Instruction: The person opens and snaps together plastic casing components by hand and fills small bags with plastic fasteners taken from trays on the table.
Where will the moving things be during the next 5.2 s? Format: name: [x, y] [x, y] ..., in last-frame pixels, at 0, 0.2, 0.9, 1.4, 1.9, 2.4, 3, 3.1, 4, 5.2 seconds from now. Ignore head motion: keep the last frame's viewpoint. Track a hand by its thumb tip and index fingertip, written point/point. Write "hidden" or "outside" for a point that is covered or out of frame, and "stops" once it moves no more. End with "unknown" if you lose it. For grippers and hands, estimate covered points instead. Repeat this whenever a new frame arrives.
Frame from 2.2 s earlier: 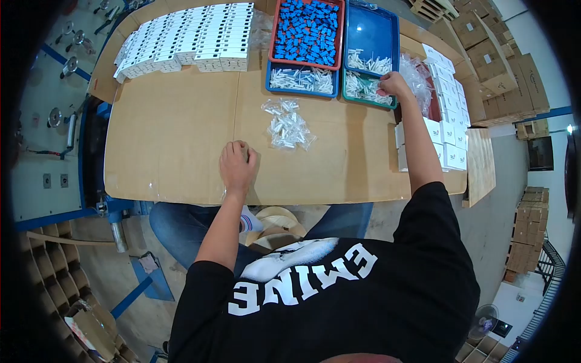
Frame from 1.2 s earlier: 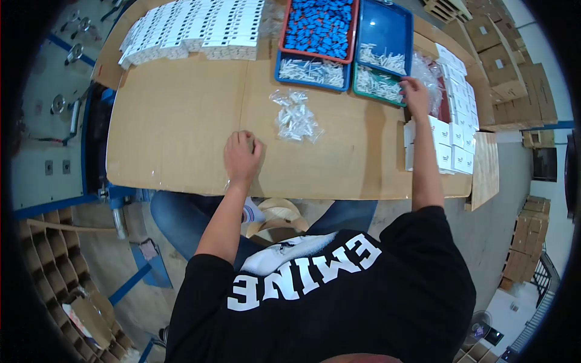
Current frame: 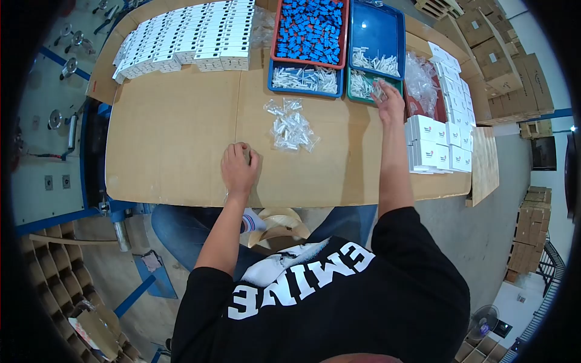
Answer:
small clear bag of white fasteners: [379, 91] [383, 72] [384, 52] [388, 63] [420, 84] hidden hidden hidden hidden hidden
small clear bag of white fasteners: hidden hidden hidden hidden hidden hidden [343, 123] [351, 124] [383, 81] [383, 49]
right hand: [381, 82]/[385, 84] [383, 61]/[384, 62] [380, 43]/[385, 51] [391, 55]/[392, 59] [425, 74]/[422, 75] [311, 129]/[312, 120] [351, 115]/[349, 112] [362, 120]/[360, 115] [379, 68]/[379, 68] [385, 45]/[385, 45]

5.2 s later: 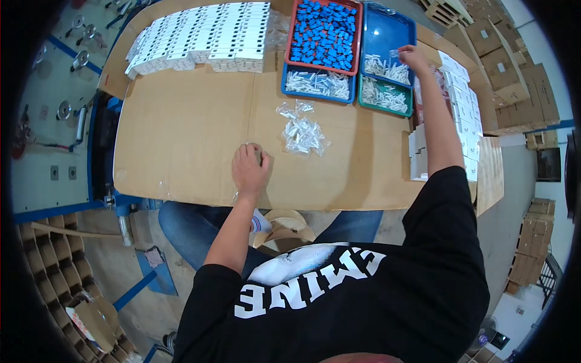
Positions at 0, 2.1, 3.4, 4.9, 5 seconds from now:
small clear bag of white fasteners: hidden [379, 133] [335, 77] hidden hidden
right hand: [397, 54]/[396, 53] [391, 135]/[388, 130] [336, 75]/[335, 73] [320, 134]/[315, 129] [319, 133]/[316, 128]

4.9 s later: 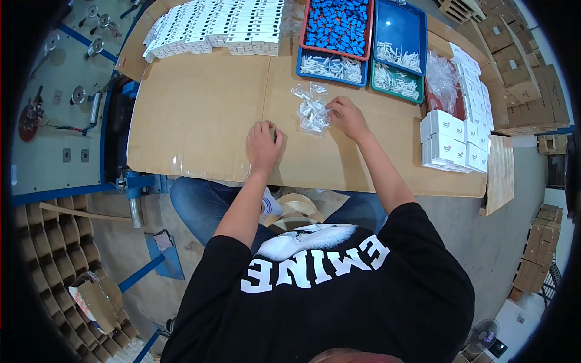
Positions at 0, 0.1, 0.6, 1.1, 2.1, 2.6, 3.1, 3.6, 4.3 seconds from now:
small clear bag of white fasteners: [320, 111] [322, 110] [352, 109] [360, 97] [349, 70] [350, 65] [351, 67] [419, 79] hidden
right hand: [333, 114]/[329, 109] [332, 112]/[329, 108] [363, 106]/[359, 106] [358, 83]/[360, 88] [352, 78]/[356, 68] [359, 60]/[355, 57] [357, 64]/[355, 63] [425, 82]/[425, 82] [327, 101]/[324, 92]

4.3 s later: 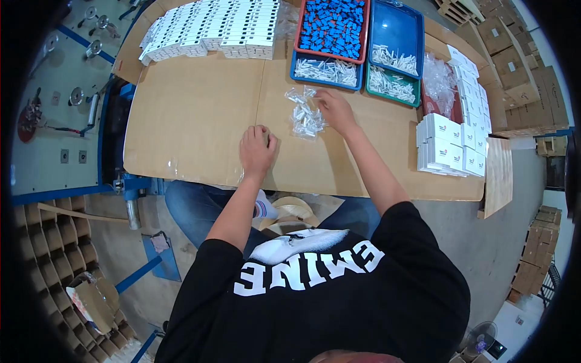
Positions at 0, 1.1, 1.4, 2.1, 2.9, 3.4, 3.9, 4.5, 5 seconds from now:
small clear bag of white fasteners: [310, 94] [366, 124] [377, 111] [403, 53] hidden hidden hidden hidden hidden
small clear bag of white fasteners: hidden hidden hidden hidden hidden [326, 119] [363, 118] [378, 113] [390, 90]
right hand: [321, 105]/[317, 96] [373, 119]/[368, 117] [384, 97]/[380, 102] [405, 49]/[404, 51] [378, 97]/[376, 90] [338, 119]/[336, 118] [375, 116]/[368, 111] [381, 102]/[378, 104] [393, 87]/[390, 87]

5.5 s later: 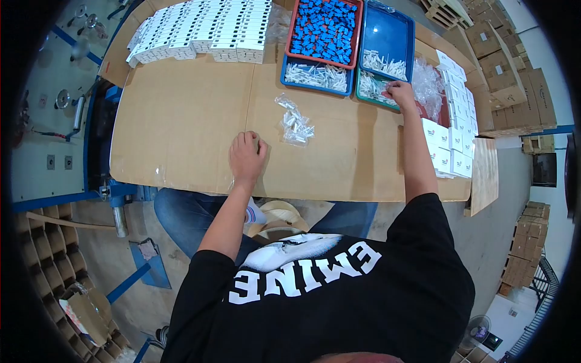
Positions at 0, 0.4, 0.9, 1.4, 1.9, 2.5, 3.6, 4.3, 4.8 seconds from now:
small clear bag of white fasteners: [381, 90] [399, 95] [378, 58] [390, 54] [397, 49] [426, 88] hidden hidden hidden
small clear bag of white fasteners: hidden hidden hidden hidden hidden hidden [323, 118] [347, 125] [347, 130]
right hand: [387, 88]/[385, 86] [405, 90]/[403, 88] [385, 54]/[381, 53] [395, 48]/[392, 47] [403, 46]/[402, 43] [420, 85]/[419, 84] [328, 116]/[325, 112] [356, 121]/[351, 119] [353, 117]/[350, 122]

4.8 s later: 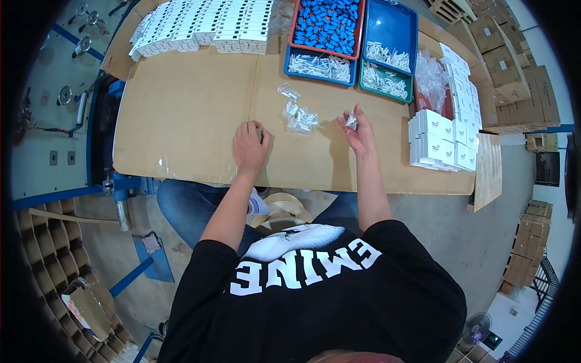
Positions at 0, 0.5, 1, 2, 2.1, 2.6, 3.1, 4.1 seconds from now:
small clear bag of white fasteners: [350, 120] [345, 108] [341, 74] [340, 67] [341, 67] [338, 66] [341, 70] [391, 80]
right hand: [356, 107]/[354, 111] [348, 103]/[343, 100] [346, 68]/[342, 69] [345, 61]/[342, 63] [344, 62]/[342, 63] [344, 65]/[342, 62] [348, 65]/[347, 64] [396, 76]/[396, 75]

